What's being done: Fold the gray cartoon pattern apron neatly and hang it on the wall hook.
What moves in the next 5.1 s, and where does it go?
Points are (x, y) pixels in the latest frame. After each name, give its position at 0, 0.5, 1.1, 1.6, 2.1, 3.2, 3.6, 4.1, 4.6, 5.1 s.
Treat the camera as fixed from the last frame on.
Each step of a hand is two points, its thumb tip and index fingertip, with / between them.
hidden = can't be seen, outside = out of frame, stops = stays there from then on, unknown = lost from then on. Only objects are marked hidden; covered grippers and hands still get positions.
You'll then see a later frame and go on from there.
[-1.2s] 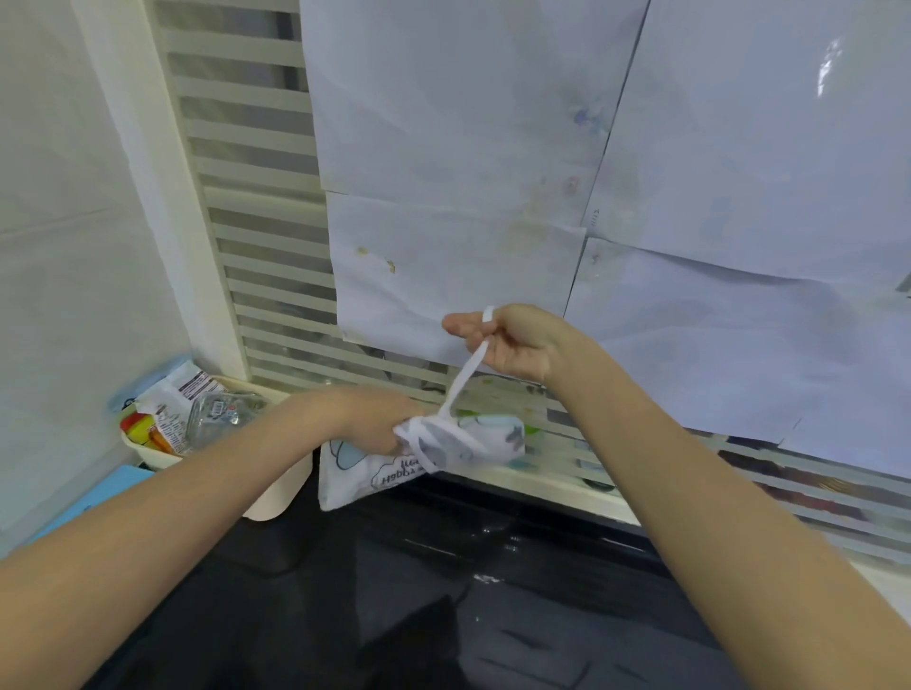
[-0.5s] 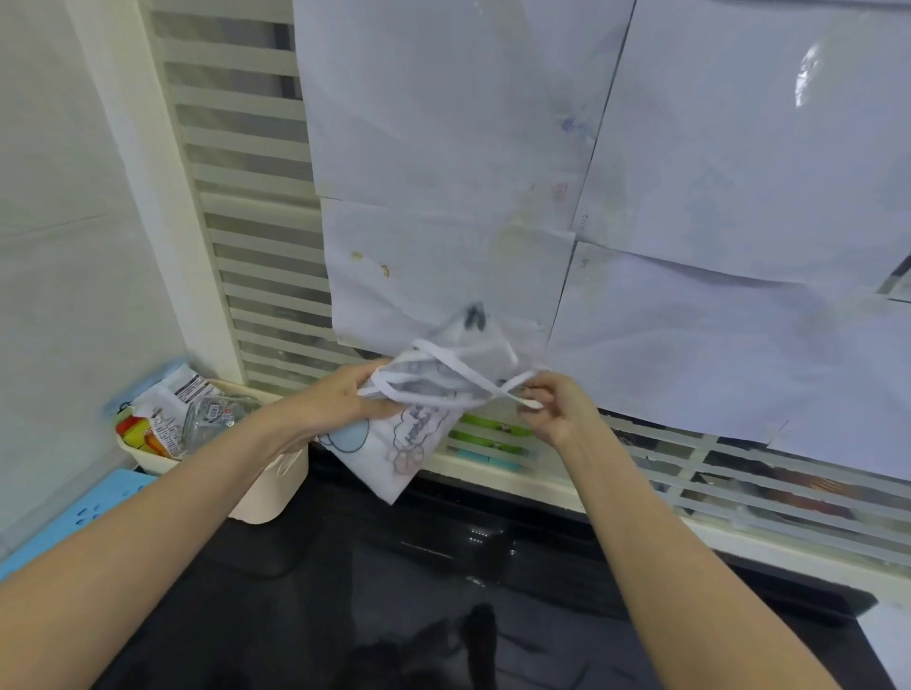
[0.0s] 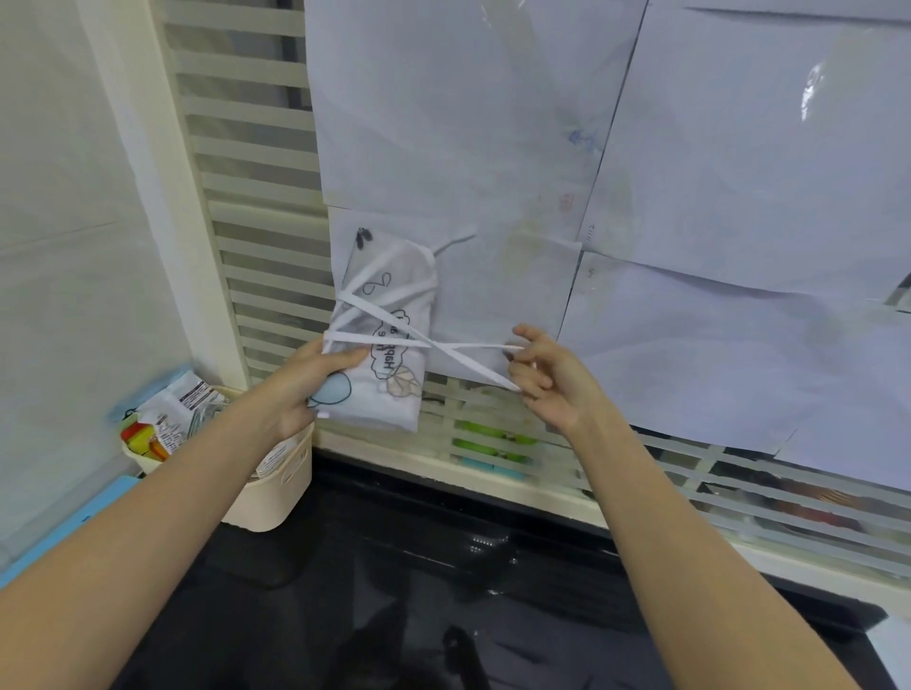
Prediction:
folded gray cartoon-print apron: (380, 334) (419, 494) (410, 441) (398, 378) (384, 406) (449, 380) (483, 430) (594, 563) (608, 413) (708, 337)
left hand: (372, 353)/(376, 342) (390, 488)/(413, 484) (412, 434)/(416, 429) (383, 401)/(394, 388) (381, 397)/(383, 390) (445, 399)/(451, 373) (473, 448)/(482, 428) (634, 377)/(635, 371) (569, 353)/(542, 363) (691, 289)/(682, 246)
right hand: (511, 365)/(514, 338) (451, 425)/(440, 438) (403, 453)/(445, 449) (489, 411)/(471, 407) (541, 346)/(529, 345) (604, 322)/(550, 334) (521, 371)/(520, 322) (571, 441)/(557, 405) (664, 345)/(672, 305) (723, 223)/(739, 200)

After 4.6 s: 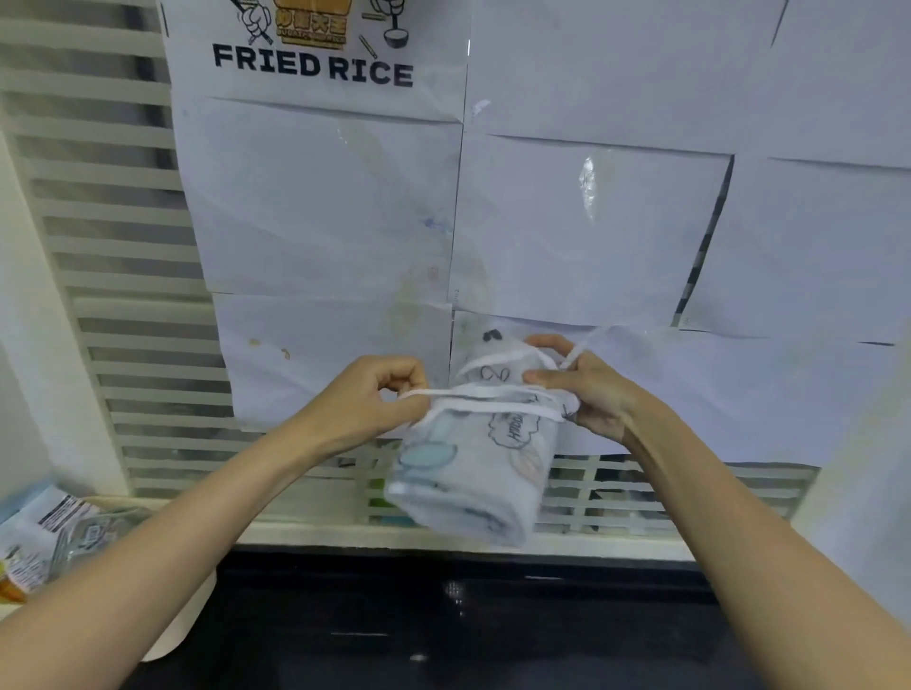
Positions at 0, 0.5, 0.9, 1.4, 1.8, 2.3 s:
folded gray cartoon-print apron: (481, 444) (537, 371) (642, 136) outside outside outside
left hand: (439, 400)/(418, 412) (519, 337)/(508, 306) (638, 89)/(657, 15) outside outside outside
right hand: (518, 380)/(518, 348) (526, 289)/(541, 269) outside/(695, 31) outside outside outside

